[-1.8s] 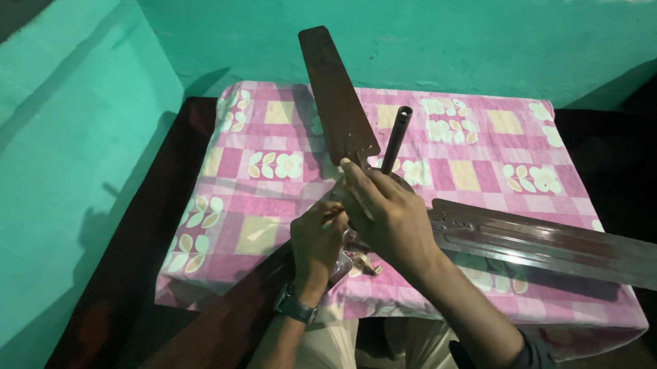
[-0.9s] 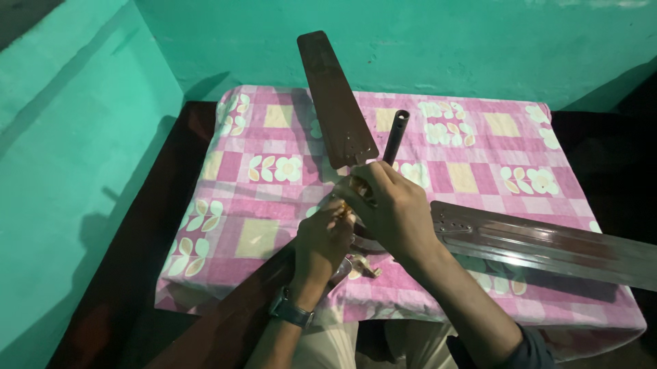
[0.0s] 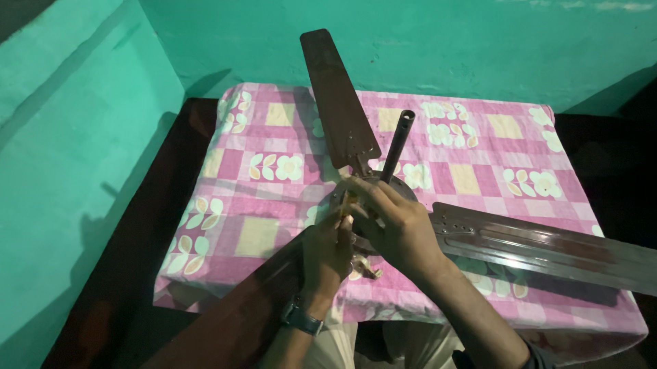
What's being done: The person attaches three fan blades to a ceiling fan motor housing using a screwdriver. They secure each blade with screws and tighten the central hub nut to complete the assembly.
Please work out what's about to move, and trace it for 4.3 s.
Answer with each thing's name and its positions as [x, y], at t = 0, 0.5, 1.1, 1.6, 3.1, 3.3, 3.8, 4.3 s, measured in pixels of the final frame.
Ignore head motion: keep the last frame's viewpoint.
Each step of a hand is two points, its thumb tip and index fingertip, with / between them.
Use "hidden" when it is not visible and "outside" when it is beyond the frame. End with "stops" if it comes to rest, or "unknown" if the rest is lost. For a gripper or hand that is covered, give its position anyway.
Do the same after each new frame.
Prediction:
left hand: [352, 215]/[353, 206] [349, 216]/[348, 212] [346, 215]/[347, 205] [345, 216]/[341, 211] [347, 217]/[343, 211] [348, 217]/[340, 214] [346, 217]/[342, 210] [342, 218]/[343, 209]
right hand: [352, 211]/[351, 178] [349, 206]/[359, 180] [349, 203]/[350, 174] [346, 204]/[348, 170] [348, 199]/[353, 176] [346, 199]/[354, 177] [339, 194]/[366, 192] [346, 208]/[352, 161]

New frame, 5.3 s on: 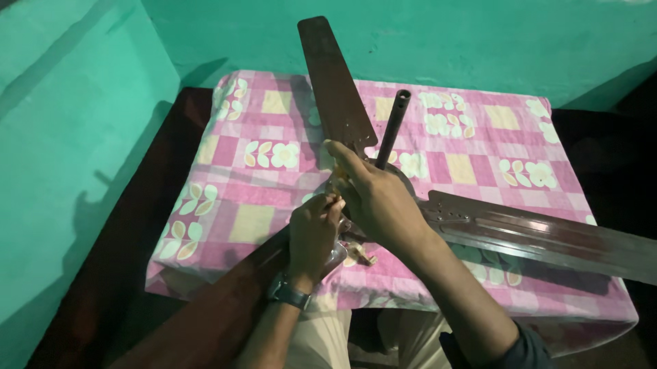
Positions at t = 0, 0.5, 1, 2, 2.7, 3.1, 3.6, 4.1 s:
yellow-handled screwdriver: [339, 178] [344, 174] [389, 183] [401, 257] [427, 222] [415, 178] [399, 178] [401, 180]
left hand: [341, 207]/[339, 199] [344, 208]/[340, 198] [352, 249]/[330, 208] [353, 257]/[334, 212] [336, 242]/[334, 196] [322, 227]/[335, 187] [360, 196]/[355, 168] [379, 187]/[375, 172]
right hand: [339, 184]/[334, 142] [341, 181]/[337, 145] [385, 191]/[405, 150] [407, 267]/[404, 257] [414, 236]/[428, 230] [408, 183]/[415, 181] [396, 189]/[397, 183] [393, 186]/[398, 171]

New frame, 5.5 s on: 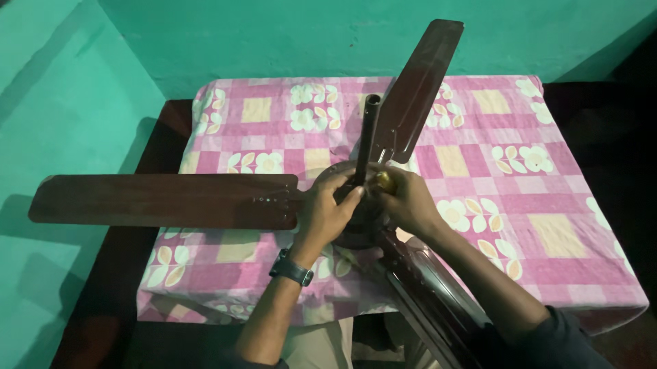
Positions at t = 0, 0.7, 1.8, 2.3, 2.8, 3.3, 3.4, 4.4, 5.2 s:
yellow-handled screwdriver: [383, 181] [413, 259] [403, 272] [390, 212] [376, 201] [383, 194] [383, 194] [389, 197] [388, 208]
left hand: [361, 189]/[361, 175] [369, 184]/[360, 178] [360, 180]/[351, 187] [366, 178]/[352, 187] [368, 174]/[354, 188] [373, 171]/[362, 185] [373, 172]/[362, 187] [360, 187]/[355, 173] [360, 187]/[355, 175]
right hand: [375, 191]/[370, 167] [431, 274]/[409, 247] [404, 271]/[404, 264] [385, 214]/[384, 201] [374, 204]/[373, 194] [377, 196]/[376, 180] [377, 193]/[376, 179] [378, 200]/[375, 193] [387, 215]/[380, 181]

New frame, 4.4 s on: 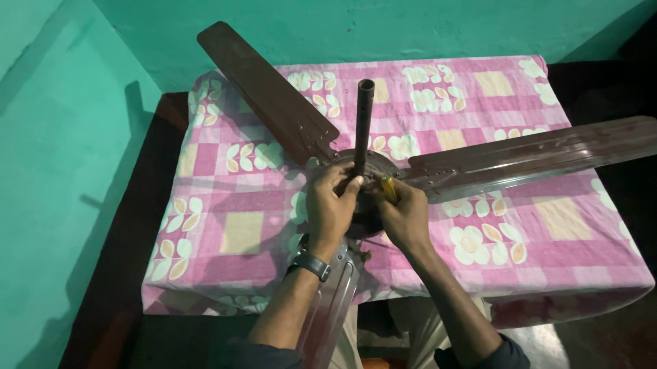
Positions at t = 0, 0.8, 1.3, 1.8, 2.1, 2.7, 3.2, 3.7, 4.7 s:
yellow-handled screwdriver: [389, 189] [388, 199] [394, 192] [388, 194] [381, 193] [381, 188] [383, 192] [374, 188] [393, 230]
right hand: [378, 191]/[374, 184] [387, 206]/[380, 172] [396, 206]/[385, 167] [394, 207]/[379, 167] [387, 203]/[375, 170] [384, 204]/[375, 171] [387, 205]/[379, 167] [370, 194]/[375, 175] [386, 230]/[391, 220]

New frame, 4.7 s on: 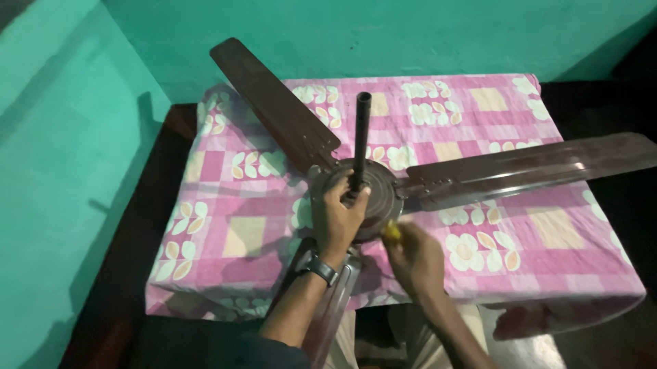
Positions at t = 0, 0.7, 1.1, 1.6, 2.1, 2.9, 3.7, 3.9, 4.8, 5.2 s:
yellow-handled screwdriver: [392, 234] [359, 271] [404, 275] [414, 272] [435, 260] [410, 247] [412, 245] [412, 246] [412, 249] [413, 254]
small brass-colored metal clamp: [365, 258] [381, 260] [390, 262] [395, 255] [413, 246] [386, 235] [384, 237] [385, 239] [385, 241] [388, 247]
left hand: [367, 191]/[355, 174] [372, 173]/[363, 172] [361, 183]/[362, 175] [370, 194]/[363, 176] [333, 239]/[347, 197] [382, 250]/[382, 212] [362, 157]/[360, 156] [368, 155]/[363, 155] [367, 148]/[356, 157] [372, 144]/[361, 149]
right hand: [385, 233]/[390, 224] [359, 278]/[359, 254] [406, 287]/[407, 258] [417, 284]/[415, 253] [427, 267]/[430, 253] [399, 253]/[402, 239] [400, 249]/[397, 236] [400, 252]/[398, 240] [399, 254]/[396, 249] [400, 260]/[399, 251]

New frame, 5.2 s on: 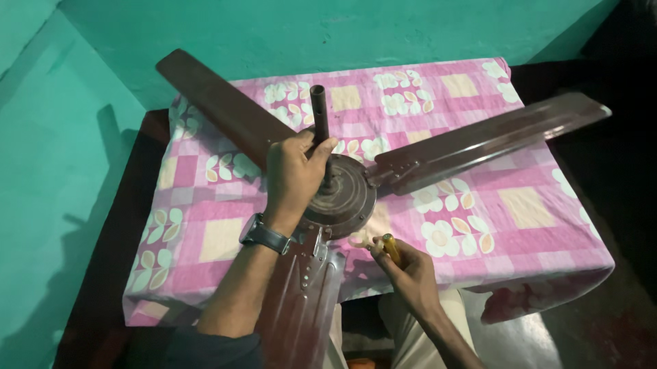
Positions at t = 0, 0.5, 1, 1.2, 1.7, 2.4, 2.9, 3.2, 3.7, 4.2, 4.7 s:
yellow-handled screwdriver: [390, 247] [390, 247] [368, 204] [368, 205] [350, 191] [348, 182] [347, 183] [347, 184] [347, 183] [349, 183] [376, 199]
small brass-colored metal clamp: [364, 242] [364, 240] [343, 205] [345, 207] [331, 194] [329, 183] stops
left hand: [335, 138]/[326, 145] [338, 146]/[326, 147] [336, 198]/[335, 182] [341, 206]/[336, 188] [329, 197]/[325, 185] [319, 187]/[317, 174] stops
right hand: [377, 253]/[377, 244] [377, 252]/[378, 239] [362, 215]/[360, 195] [361, 217]/[360, 201] [350, 206]/[348, 186] [345, 194]/[348, 181] [345, 195]/[345, 171] [338, 192]/[345, 173] [336, 189]/[342, 178] [338, 189]/[345, 179] [371, 210]/[375, 195]

